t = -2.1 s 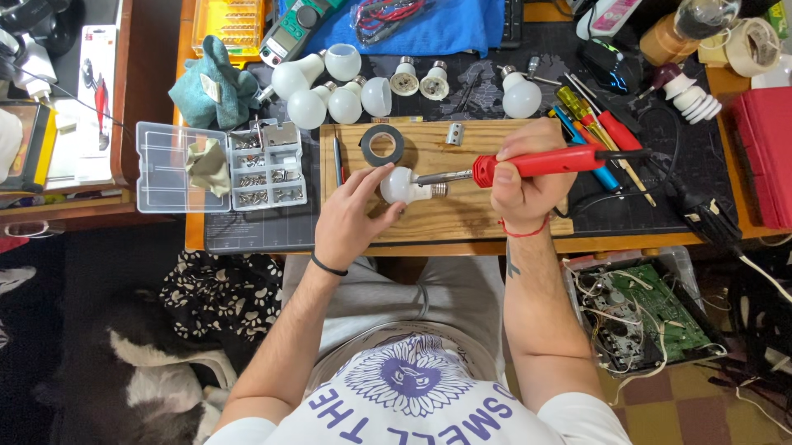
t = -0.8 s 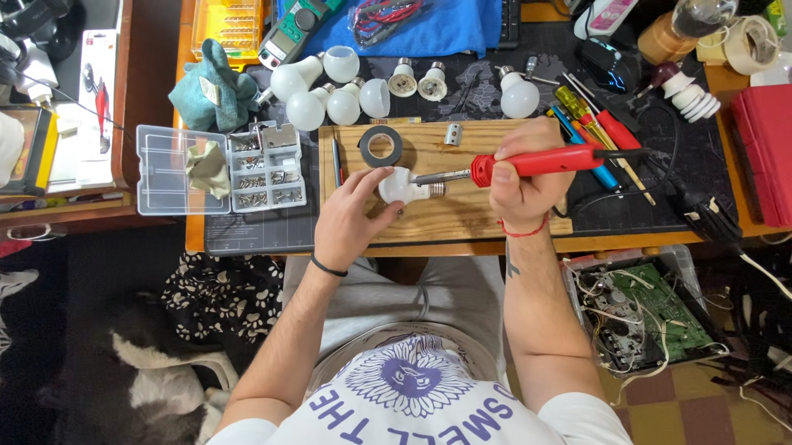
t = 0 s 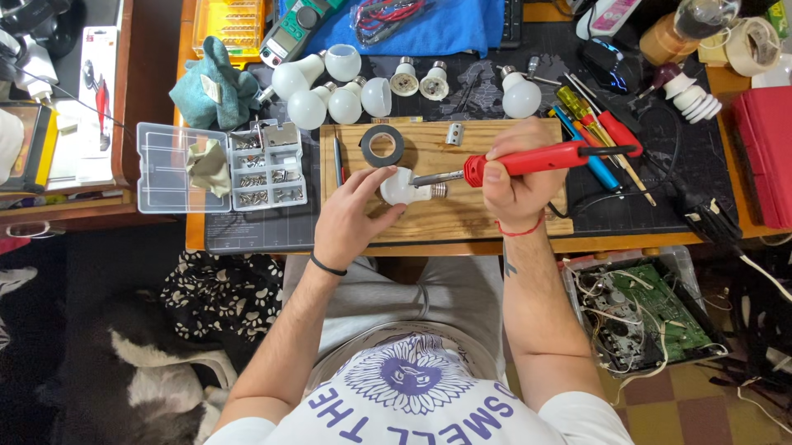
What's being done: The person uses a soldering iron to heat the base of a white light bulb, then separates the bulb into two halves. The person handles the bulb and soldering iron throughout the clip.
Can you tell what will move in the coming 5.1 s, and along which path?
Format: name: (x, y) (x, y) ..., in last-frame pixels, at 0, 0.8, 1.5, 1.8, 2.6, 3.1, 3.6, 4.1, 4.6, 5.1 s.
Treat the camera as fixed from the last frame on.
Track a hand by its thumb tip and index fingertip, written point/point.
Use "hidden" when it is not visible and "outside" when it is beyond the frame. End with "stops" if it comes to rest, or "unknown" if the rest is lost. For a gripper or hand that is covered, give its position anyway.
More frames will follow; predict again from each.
right hand: (489, 163)/(492, 156) (495, 165)/(499, 158) (503, 163)/(506, 158) (497, 166)/(501, 157) (508, 164)/(512, 157) (498, 165)/(501, 158) (494, 166)/(497, 158) (500, 165)/(504, 156) (497, 164)/(498, 159) (493, 164)/(496, 157)

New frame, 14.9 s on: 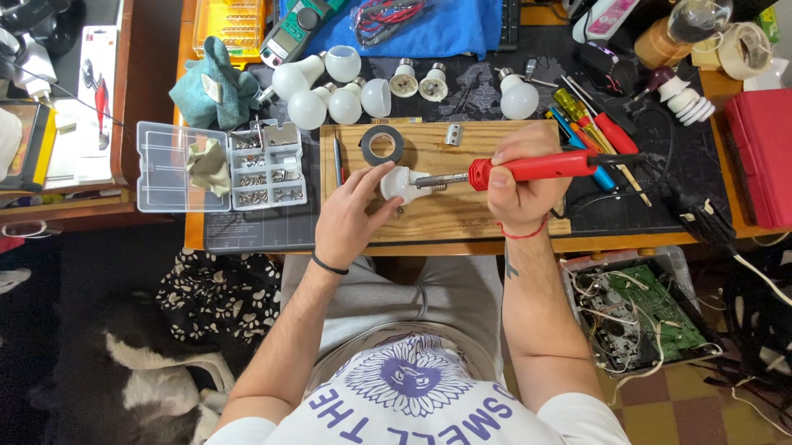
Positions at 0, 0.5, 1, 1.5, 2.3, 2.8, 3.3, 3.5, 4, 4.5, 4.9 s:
right hand: (496, 170)/(497, 160) (492, 167)/(492, 160) (484, 167)/(487, 160) (496, 166)/(499, 158) (485, 165)/(488, 159) (489, 169)/(492, 161) (484, 168)/(488, 160) (477, 168)/(483, 160) (490, 166)/(493, 160) stops

